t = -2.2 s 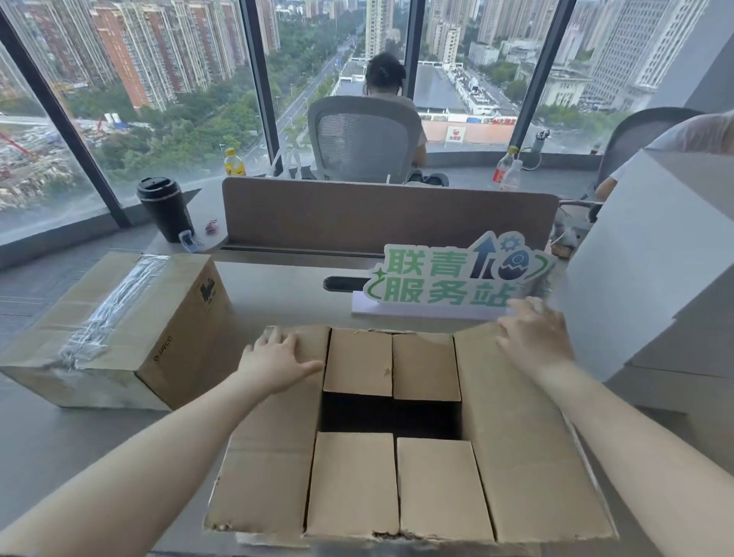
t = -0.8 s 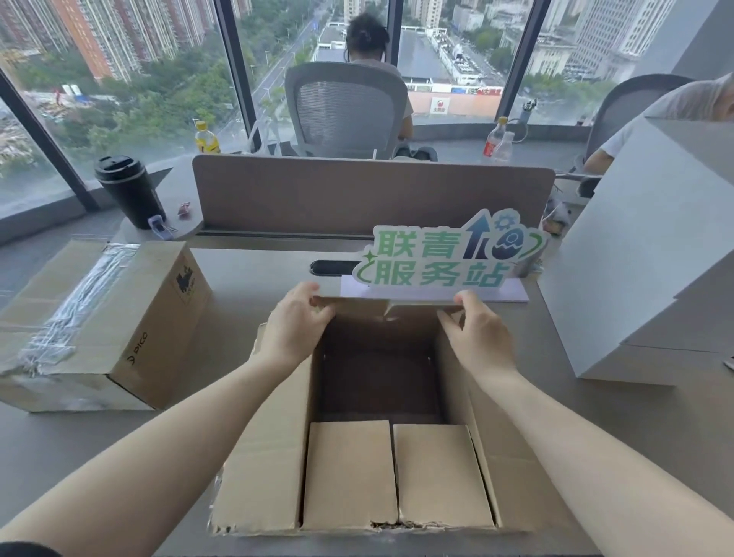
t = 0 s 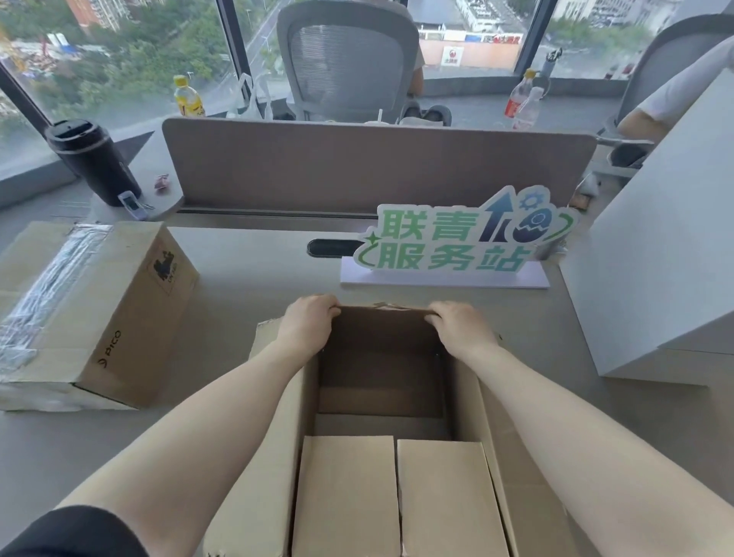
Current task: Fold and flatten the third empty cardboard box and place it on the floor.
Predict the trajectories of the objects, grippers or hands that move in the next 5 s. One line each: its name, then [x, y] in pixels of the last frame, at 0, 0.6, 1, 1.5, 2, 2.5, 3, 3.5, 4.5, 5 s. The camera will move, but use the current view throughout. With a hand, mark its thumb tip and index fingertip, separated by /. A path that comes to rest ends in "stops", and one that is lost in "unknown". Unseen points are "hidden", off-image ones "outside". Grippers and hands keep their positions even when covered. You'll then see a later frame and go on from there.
empty cardboard box: [384, 431] [378, 429] [390, 450] [405, 530] [390, 470] [392, 514] [397, 492] [371, 488] outside outside
left hand: [330, 305]/[334, 311] [365, 377]/[363, 374] [359, 454]/[346, 453] outside outside outside [306, 523]/[312, 536] [295, 495]/[307, 490] [203, 446]/[238, 476] [226, 416]/[286, 375]
right hand: [429, 313]/[432, 317] [416, 416]/[414, 402] [433, 466]/[431, 444] outside outside outside [502, 542]/[481, 551] [546, 502]/[506, 475] outside outside

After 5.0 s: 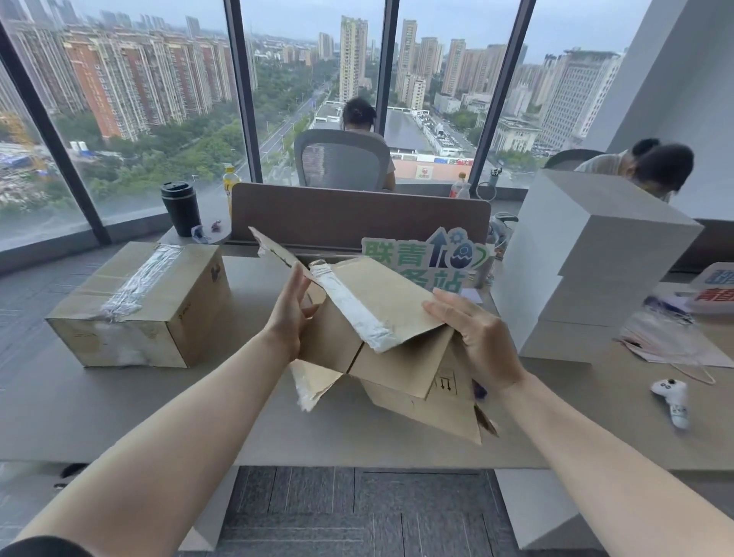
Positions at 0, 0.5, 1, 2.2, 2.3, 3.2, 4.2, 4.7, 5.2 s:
empty cardboard box: [378, 339] [325, 339] [295, 379] [312, 378] [309, 380] [318, 387] [315, 390] [317, 393] [314, 386]
left hand: [303, 264]/[320, 275] [296, 307]/[292, 328] [262, 380]/[245, 392] [255, 388]/[236, 394] [245, 399]/[225, 392] [304, 361]/[297, 342] [294, 396]/[281, 368] [299, 357]/[286, 336] [311, 390]/[303, 369]
right hand: [449, 324]/[430, 299] [398, 354]/[374, 359] [339, 451]/[319, 442] [377, 387]/[381, 389] [372, 373]/[374, 373] [327, 359]/[331, 343] [335, 398]/[340, 374] [326, 354]/[332, 336] [328, 385]/[334, 365]

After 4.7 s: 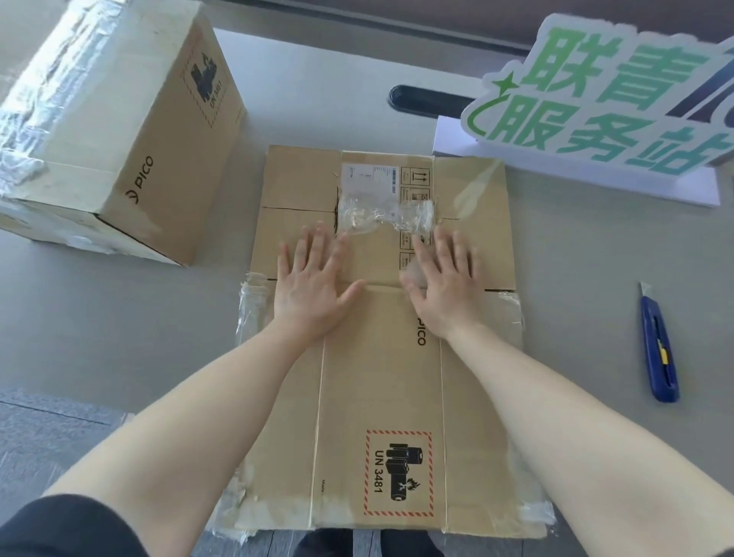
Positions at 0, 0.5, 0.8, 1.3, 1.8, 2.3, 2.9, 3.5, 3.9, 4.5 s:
empty cardboard box: [384, 339] [383, 338] [381, 332] [384, 337] [385, 351] [382, 387] outside outside [151, 502] [208, 451]
left hand: [361, 276]/[341, 230] [378, 355]/[366, 304] [367, 376]/[360, 327] [270, 273]/[254, 281] [268, 279]/[248, 273] [109, 444]/[106, 437] unknown
right hand: [406, 274]/[419, 237] [407, 347]/[419, 302] [403, 377]/[420, 330] [492, 287]/[516, 296] [513, 296]/[516, 319] [602, 291]/[615, 324] outside outside [132, 441]/[130, 432] [190, 404]/[192, 396]

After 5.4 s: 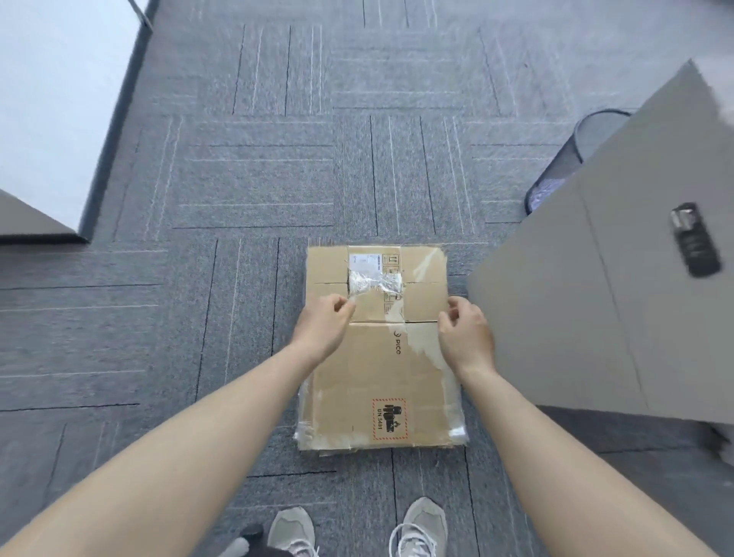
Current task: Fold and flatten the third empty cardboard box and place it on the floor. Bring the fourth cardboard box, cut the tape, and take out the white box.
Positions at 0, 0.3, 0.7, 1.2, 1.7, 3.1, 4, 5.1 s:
left hand: [353, 300]/[353, 312] [589, 41]/[565, 125] unknown
right hand: [446, 314]/[446, 300] outside unknown

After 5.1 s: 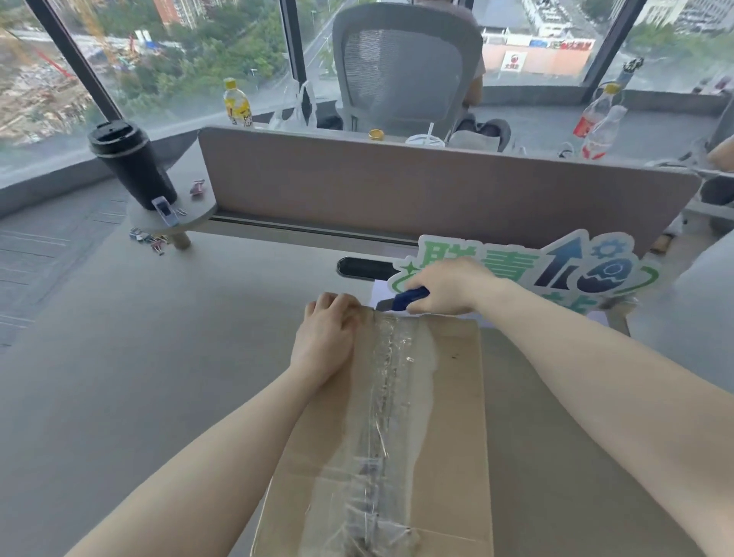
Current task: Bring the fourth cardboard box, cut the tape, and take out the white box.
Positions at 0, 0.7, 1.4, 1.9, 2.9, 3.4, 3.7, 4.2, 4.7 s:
blue utility knife: [408, 300] [427, 297] [451, 359] [395, 391] outside outside outside outside outside
left hand: [346, 315]/[357, 305] [349, 313]/[357, 306] [345, 322]/[348, 293] [356, 397]/[348, 344] [348, 393]/[344, 347] [352, 394]/[346, 346] [349, 416]/[350, 370] [329, 451]/[355, 416] [331, 451]/[357, 414]
right hand: [412, 302]/[427, 298] [432, 302]/[439, 297] [433, 333]/[431, 338] [401, 355]/[389, 368] outside outside outside outside outside

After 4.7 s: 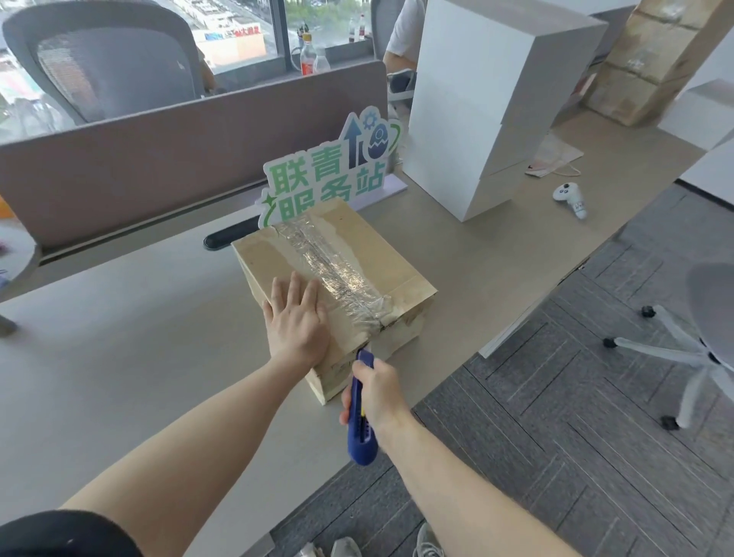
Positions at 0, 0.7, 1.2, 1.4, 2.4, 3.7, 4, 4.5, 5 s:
taped cardboard box with white box inside: [335, 293] [335, 293] [335, 293] [335, 293] [345, 290] [342, 277] [339, 276] [344, 264] [355, 271]
blue utility knife: [362, 405] [478, 294] [451, 258] [445, 258] hidden [437, 264] stops
left hand: [316, 298]/[313, 277] [302, 263]/[289, 250] [291, 235]/[270, 223] [288, 229]/[274, 225] [279, 223]/[280, 225] [256, 213]/[263, 217] [262, 211]/[266, 215] [256, 208]/[262, 215] [242, 205]/[220, 195]
right hand: [359, 368]/[355, 377] [465, 286]/[463, 290] [429, 264]/[430, 266] [424, 266]/[427, 267] [304, 220]/[293, 219] [299, 207]/[312, 210] [291, 221]/[300, 221] [320, 178]/[324, 179] [386, 198]/[380, 178]

